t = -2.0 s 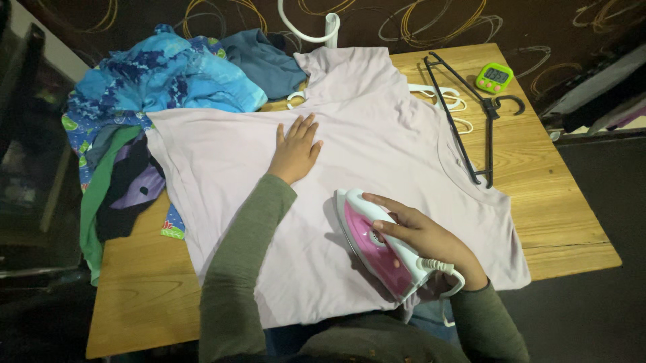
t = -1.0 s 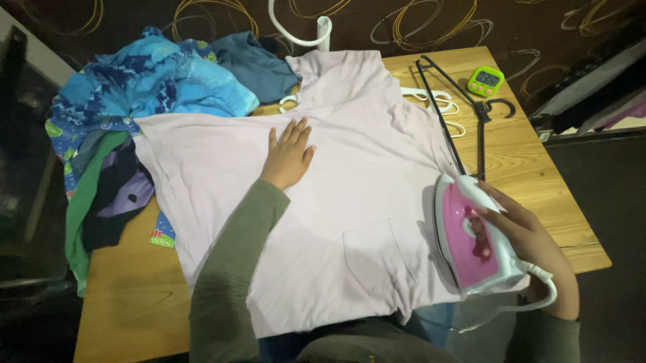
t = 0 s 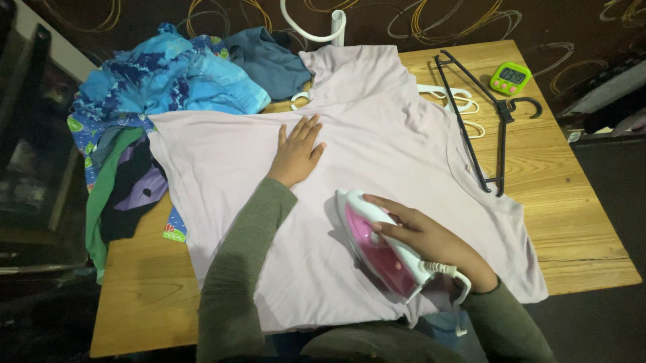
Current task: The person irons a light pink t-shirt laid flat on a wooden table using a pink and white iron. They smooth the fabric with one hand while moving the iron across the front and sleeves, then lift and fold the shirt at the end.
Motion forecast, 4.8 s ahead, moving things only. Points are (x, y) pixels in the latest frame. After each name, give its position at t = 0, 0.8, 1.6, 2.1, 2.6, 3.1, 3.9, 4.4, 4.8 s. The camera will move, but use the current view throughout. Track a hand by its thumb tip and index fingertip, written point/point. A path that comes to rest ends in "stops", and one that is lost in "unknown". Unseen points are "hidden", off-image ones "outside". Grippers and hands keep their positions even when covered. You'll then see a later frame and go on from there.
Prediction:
pink and white iron: (384, 245) (474, 236) (404, 255) (476, 242) (474, 239) (474, 238) (489, 245) (448, 222) (390, 263)
right hand: (378, 229)/(364, 198) (484, 210)/(483, 183) (400, 237)/(390, 204) (486, 218)/(486, 192) (484, 210)/(482, 192) (483, 210)/(484, 191) (499, 222)/(497, 198) (455, 215)/(448, 176) (380, 251)/(366, 215)

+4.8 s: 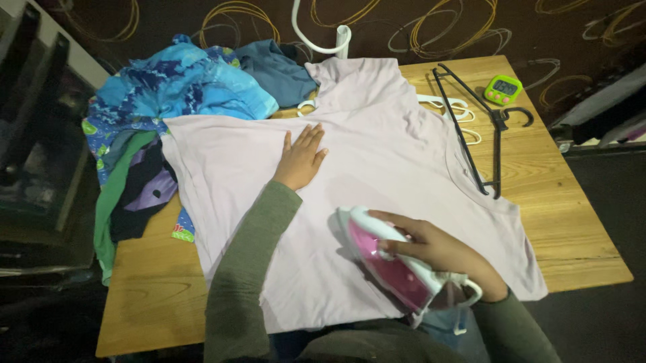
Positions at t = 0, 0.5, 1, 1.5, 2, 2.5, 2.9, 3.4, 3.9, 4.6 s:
pink and white iron: (396, 259) (501, 274) (550, 293) (561, 290) (458, 293) (542, 281) (474, 247) (399, 220) (448, 188) (444, 190)
left hand: (325, 151)/(322, 130) (325, 154)/(322, 134) (325, 154)/(322, 134) (326, 154)/(322, 135) (327, 153)/(323, 134) (327, 155)/(322, 135) (326, 154)/(322, 134) (326, 154)/(322, 133) (327, 154)/(320, 130) (265, 166)/(247, 138)
right hand: (385, 248)/(371, 214) (505, 255)/(505, 227) (570, 281)/(580, 255) (588, 288)/(606, 258) (460, 280)/(456, 244) (562, 265)/(569, 241) (484, 239)/(485, 201) (395, 208)/(386, 180) (453, 170)/(452, 147) (456, 173)/(453, 153)

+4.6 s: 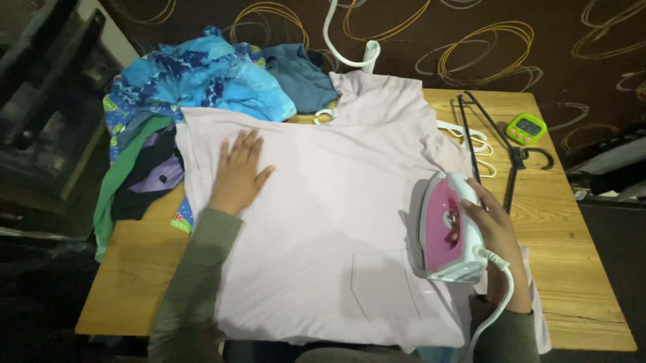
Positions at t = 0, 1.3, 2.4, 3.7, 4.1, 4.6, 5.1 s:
pink and white iron: (450, 227) (604, 253) (617, 271) (603, 275) stops
light pink t-shirt: (335, 209) (335, 209) (340, 213) (304, 203) (304, 197) (303, 199) (306, 206)
left hand: (273, 168)/(260, 138) (336, 171)/(336, 139) (466, 351)/(479, 333) (341, 172)/(357, 128) (288, 137)/(296, 100) (305, 138)/(300, 124) (325, 215)/(316, 177)
right hand: (465, 208)/(465, 186) (615, 293)/outside (591, 287)/(643, 287) (386, 216)/(400, 177) (394, 204)/(399, 190) (408, 197)/(412, 192) (451, 192)/(452, 190)

